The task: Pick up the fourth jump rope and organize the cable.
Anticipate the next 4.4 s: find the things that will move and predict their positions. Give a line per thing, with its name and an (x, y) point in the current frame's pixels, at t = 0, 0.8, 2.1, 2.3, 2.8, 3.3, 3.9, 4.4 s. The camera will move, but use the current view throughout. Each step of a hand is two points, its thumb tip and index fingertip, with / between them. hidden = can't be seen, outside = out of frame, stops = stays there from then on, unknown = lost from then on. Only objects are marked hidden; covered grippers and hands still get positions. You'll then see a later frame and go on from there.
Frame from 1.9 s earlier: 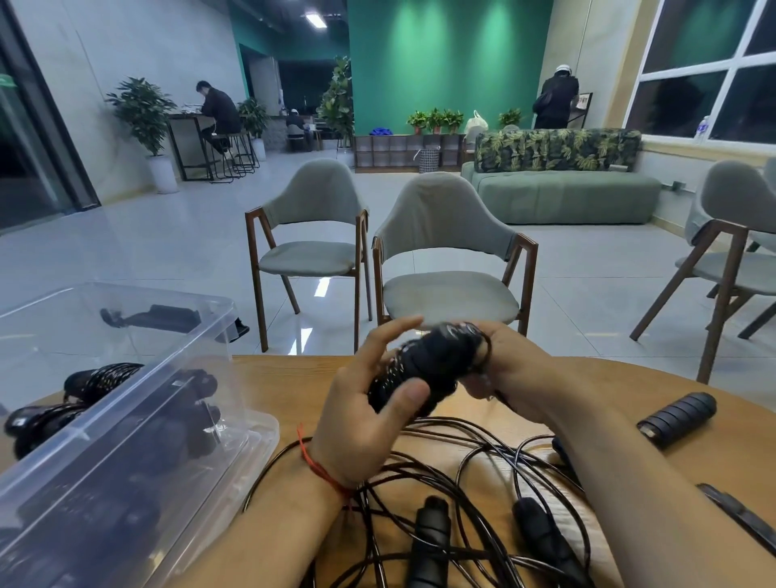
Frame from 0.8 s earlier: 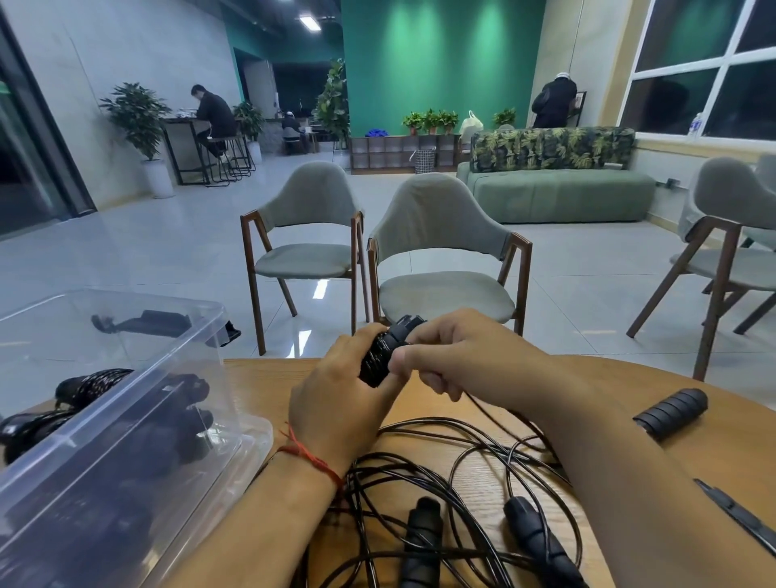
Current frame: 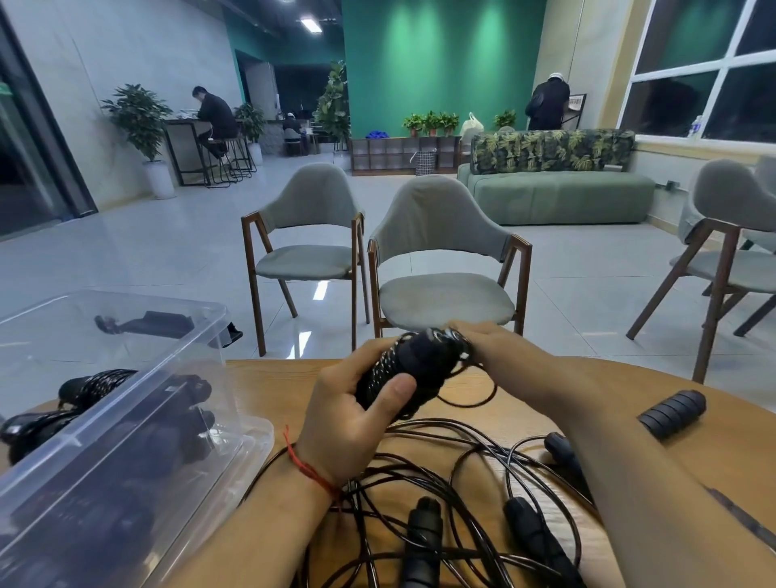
coiled black jump rope: (412, 370) (369, 348) (356, 338) (344, 338) (365, 337) (363, 337) (281, 261) hidden
left hand: (408, 371)/(415, 347) (353, 323)/(364, 319) (369, 334)/(356, 317) (359, 326)/(342, 323) (392, 339)/(355, 325) (383, 337)/(365, 320) (353, 246)/(307, 248) outside
right hand: (442, 346)/(430, 356) (418, 331)/(418, 364) (391, 338)/(385, 324) (358, 376)/(360, 344) (374, 367)/(395, 305) (383, 356)/(390, 319) (326, 308)/(350, 221) outside

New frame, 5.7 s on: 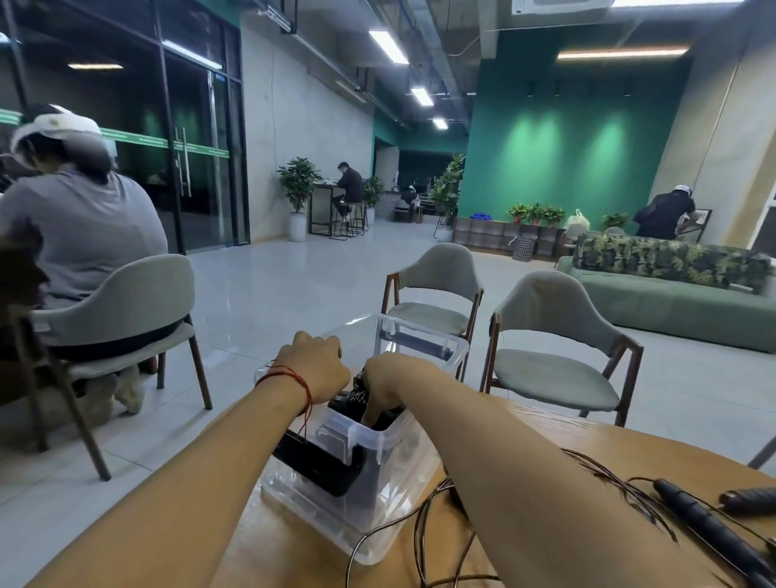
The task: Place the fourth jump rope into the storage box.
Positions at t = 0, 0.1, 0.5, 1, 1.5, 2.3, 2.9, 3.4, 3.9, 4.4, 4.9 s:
black jump rope with foam handles: (707, 498) (707, 498) (707, 498) (707, 498) (707, 498) (678, 567) (709, 578) outside outside (721, 587) (695, 537)
left hand: (331, 366)/(336, 353) (332, 367)/(339, 354) (336, 369)/(353, 358) (400, 347)/(410, 334) (558, 418)/(562, 402) (640, 496)/(656, 456) (683, 225)/(666, 242) (737, 143)/(722, 189) (764, 216)/(726, 265) (761, 341)/(758, 390) (672, 183)/(691, 221)
right hand: (363, 424)/(378, 397) (366, 416)/(381, 395) (383, 404)/(384, 383) (435, 366)/(437, 346) (626, 408)/(627, 398) (662, 505)/(696, 519) (723, 333)/(732, 361) (659, 335)/(635, 317) (692, 229)/(667, 264) (762, 183)/(702, 212) (670, 407)/(650, 405)

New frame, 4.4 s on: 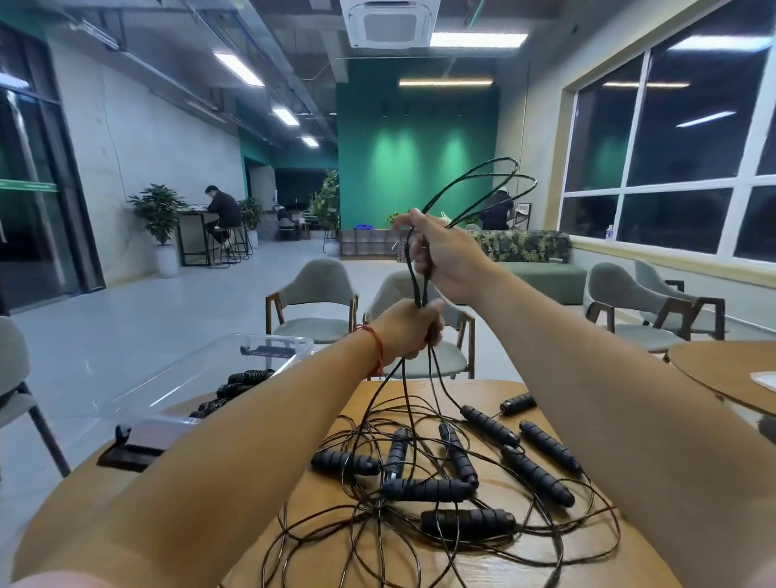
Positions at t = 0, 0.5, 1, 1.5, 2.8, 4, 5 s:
black jump rope with foam handles: (460, 453) (451, 430) (441, 379) (444, 376) (419, 370) (406, 378) (418, 368)
left hand: (441, 301)/(442, 329) (383, 214)/(390, 236) (362, 202)/(370, 228) (364, 270)/(365, 278) (412, 333)/(425, 352) (380, 368)/(396, 384) (409, 390)/(415, 411)
right hand: (414, 213)/(399, 230) (413, 352)/(406, 354) (446, 276)/(453, 295) (438, 256)/(444, 279) (422, 290)/(423, 292) (409, 357)/(404, 360) (428, 348)/(424, 352)

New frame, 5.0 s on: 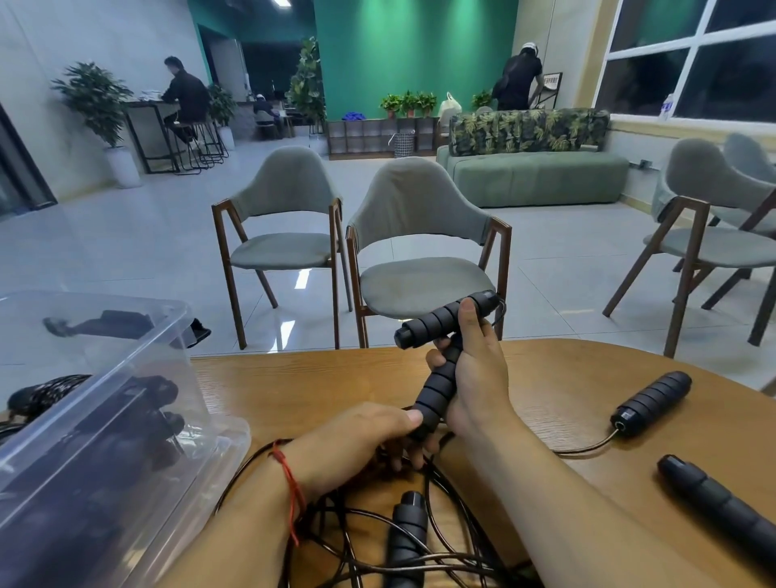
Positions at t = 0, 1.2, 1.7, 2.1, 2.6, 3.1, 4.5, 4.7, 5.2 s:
black jump rope with foam handles: (444, 358) (441, 364) (409, 375) (417, 370) (419, 367) (417, 365) (376, 368) (381, 377) (306, 356)
left hand: (423, 409)/(436, 447) (434, 441)/(406, 448) (388, 362)/(395, 342) (400, 377)/(409, 363) (396, 369)/(409, 355) (414, 397)/(417, 345) (365, 398)/(356, 354) (374, 403)/(367, 360) (337, 335)/(348, 336)
right hand: (462, 303)/(451, 308) (455, 307)/(462, 306) (421, 312)/(412, 313) (462, 308)/(449, 308) (456, 309)/(448, 305) (436, 312)/(447, 301) (390, 338)/(388, 337) (388, 345)/(394, 357) (413, 323)/(424, 358)

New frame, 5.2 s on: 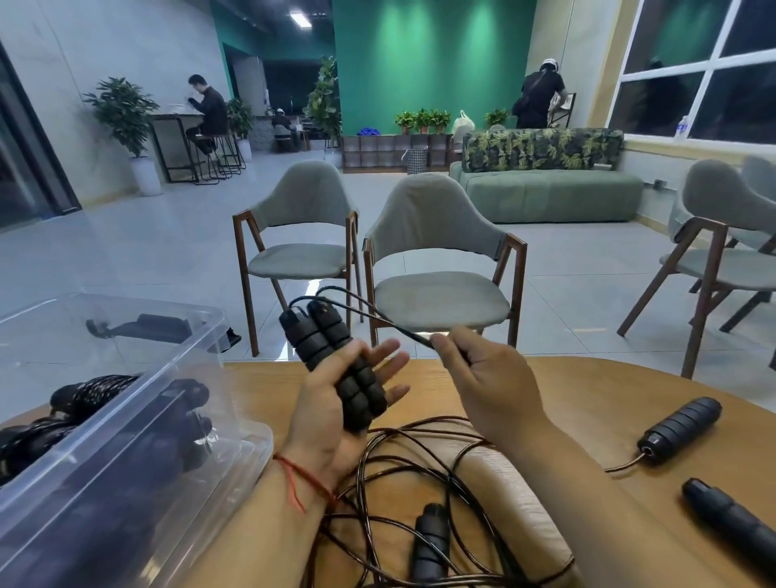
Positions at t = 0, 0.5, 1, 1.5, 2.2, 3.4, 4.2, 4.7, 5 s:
black jump rope with foam handles: (335, 364) (336, 364) (352, 359) (432, 400) (446, 404) (318, 364) (394, 379) (428, 401) (471, 419)
left hand: (365, 345)/(375, 346) (360, 337)/(363, 338) (359, 328)/(364, 365) (452, 390)/(453, 404) (416, 394)/(430, 370) (296, 326)/(341, 345) (380, 353)/(405, 372) (413, 361)/(426, 396) (464, 403)/(461, 432)
right hand: (439, 335)/(449, 370) (396, 384)/(403, 416) (430, 359)/(454, 370) (394, 366)/(424, 375) (431, 372)/(437, 373) (394, 383)/(408, 398) (387, 351)/(402, 357) (399, 347)/(410, 353) (424, 334)/(437, 342)

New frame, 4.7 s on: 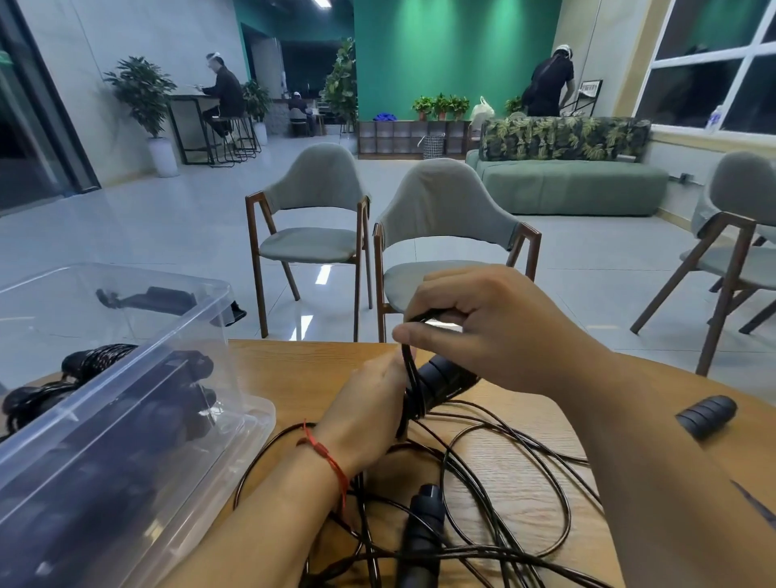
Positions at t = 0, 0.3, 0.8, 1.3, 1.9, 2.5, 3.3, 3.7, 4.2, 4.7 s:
black jump rope with foam handles: (429, 383) (471, 403) (432, 343) (340, 321) (378, 332) (452, 387) (358, 321) (332, 317) (368, 327) (400, 353)
left hand: (415, 343)/(428, 379) (465, 386)/(461, 415) (442, 375)/(425, 322) (349, 314)/(358, 318) (398, 334)/(374, 321) (457, 387)/(454, 364) (327, 315)/(378, 323) (318, 306)/(343, 309) (376, 328)/(364, 295) (397, 388)/(400, 311)
right hand: (400, 326)/(412, 333) (427, 315)/(440, 323) (439, 342)/(435, 343) (408, 352)/(402, 356) (415, 326)/(428, 335) (419, 337)/(438, 333) (415, 322)/(408, 342) (406, 332)/(403, 343) (423, 322)/(459, 340) (421, 304)/(433, 319)

